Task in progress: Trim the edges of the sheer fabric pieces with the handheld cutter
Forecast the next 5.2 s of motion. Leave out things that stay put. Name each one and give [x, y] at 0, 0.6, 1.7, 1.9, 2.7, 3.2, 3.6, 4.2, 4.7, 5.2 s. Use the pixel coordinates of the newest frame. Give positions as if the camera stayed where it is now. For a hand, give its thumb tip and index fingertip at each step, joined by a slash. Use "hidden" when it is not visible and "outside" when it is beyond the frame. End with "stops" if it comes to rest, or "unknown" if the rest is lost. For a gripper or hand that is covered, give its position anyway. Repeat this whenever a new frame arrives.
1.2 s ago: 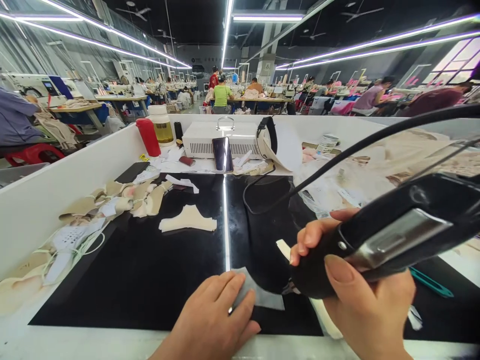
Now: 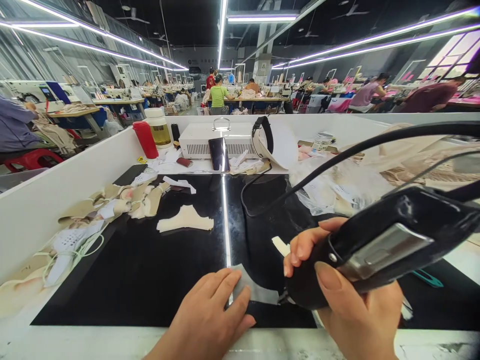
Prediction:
black handheld electric cutter: [383, 245] [333, 235] [253, 228] [251, 228] [251, 237] [298, 220] [295, 218] [286, 227] [279, 241] [295, 226]
sheer grey fabric piece: [249, 287] [235, 283] [215, 298] [214, 298] [210, 300] [234, 289] [239, 290] [237, 293] [229, 302] [230, 285]
left hand: [253, 317]/[248, 291] [216, 302]/[222, 275] [194, 289]/[208, 281] [196, 290]/[208, 283] [191, 291]/[210, 290] [217, 295]/[229, 281] [228, 322]/[242, 276] [229, 335]/[244, 274] [228, 342]/[247, 274] [225, 315]/[232, 293]
right hand: [316, 255]/[321, 230] [275, 250]/[285, 221] [207, 251]/[226, 222] [207, 249]/[225, 224] [206, 259]/[221, 229] [257, 228]/[274, 207] [249, 233]/[264, 209] [247, 237]/[259, 216] [237, 258]/[247, 229] [250, 244]/[261, 216]

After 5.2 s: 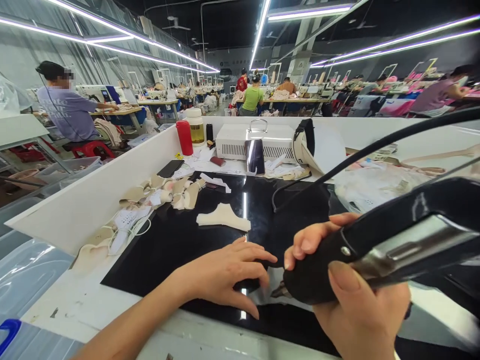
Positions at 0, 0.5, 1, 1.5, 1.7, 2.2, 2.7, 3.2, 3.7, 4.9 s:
black handheld electric cutter: [390, 240] [408, 227] [363, 222] [379, 232] [374, 232] [412, 258] [431, 228] [394, 238] [392, 225] [406, 245]
sheer grey fabric piece: [267, 288] [264, 268] [268, 276] [269, 277] [268, 278] [268, 277] [278, 276] [276, 276] [281, 274] [277, 281]
left hand: [261, 317]/[270, 297] [240, 243]/[248, 246] [281, 318]/[279, 267] [282, 323]/[279, 266] [283, 324]/[280, 267] [283, 322]/[282, 271] [267, 280]/[275, 286] [270, 293]/[278, 289] [269, 299]/[283, 291] [276, 328]/[279, 299]
right hand: [322, 251]/[332, 223] [338, 232]/[355, 213] [314, 226]/[331, 209] [324, 237]/[336, 218] [321, 238]/[332, 220] [338, 261]/[346, 236] [358, 231]/[379, 216] [328, 244]/[342, 222] [332, 234]/[350, 217] [340, 252]/[347, 227]

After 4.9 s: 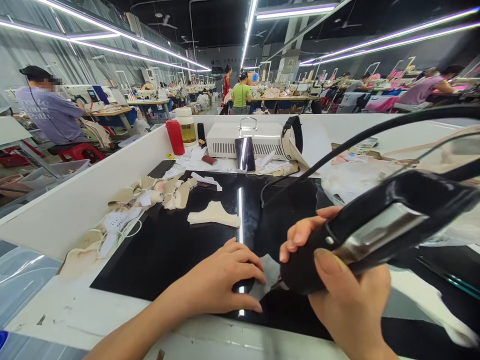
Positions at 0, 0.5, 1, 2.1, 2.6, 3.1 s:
black handheld electric cutter: [373, 230] [414, 232] [423, 232] [383, 199] [362, 197] [344, 195]
sheer grey fabric piece: [266, 273] [275, 275] [277, 277] [263, 276] [256, 257] [228, 252]
left hand: [265, 317]/[268, 290] [274, 323]/[281, 289] [273, 321]/[281, 290] [257, 272]/[262, 259] [251, 261]/[249, 254] [230, 251]/[227, 233]
right hand: [313, 240]/[322, 217] [344, 236]/[356, 214] [345, 232]/[361, 212] [352, 239]/[400, 212] unknown

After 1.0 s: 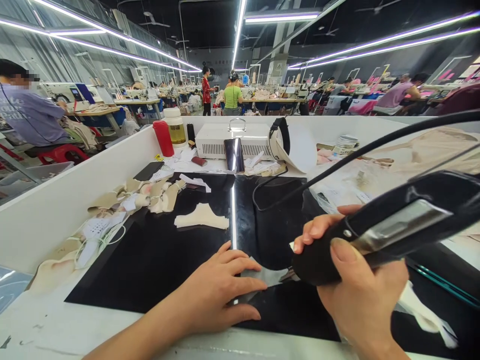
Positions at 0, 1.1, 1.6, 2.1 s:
black handheld electric cutter: [391, 228] [359, 197] [340, 196] [324, 194]
sheer grey fabric piece: [264, 277] [251, 277] [244, 258] [216, 255]
left hand: [260, 322]/[268, 291] [246, 273]/[250, 260] [239, 263]/[238, 255] [217, 254]/[215, 235]
right hand: [322, 231]/[337, 211] [331, 237]/[373, 210] unknown

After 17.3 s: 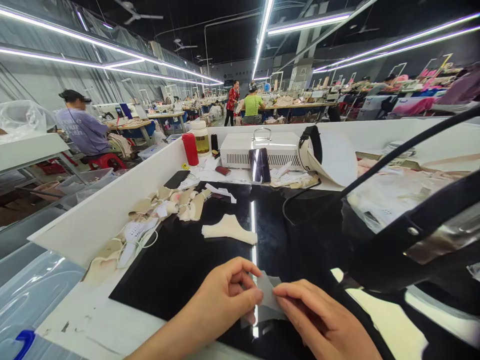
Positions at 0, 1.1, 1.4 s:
sheer grey fabric piece: [268, 302] [259, 295] [259, 296]
sheer grey fabric piece: [269, 292] [260, 287] [260, 288]
left hand: [266, 296]/[261, 282] [246, 288]/[245, 295] [247, 289]/[245, 295]
right hand: [281, 299]/[271, 300] [277, 294]/[267, 290] [277, 296]/[266, 290]

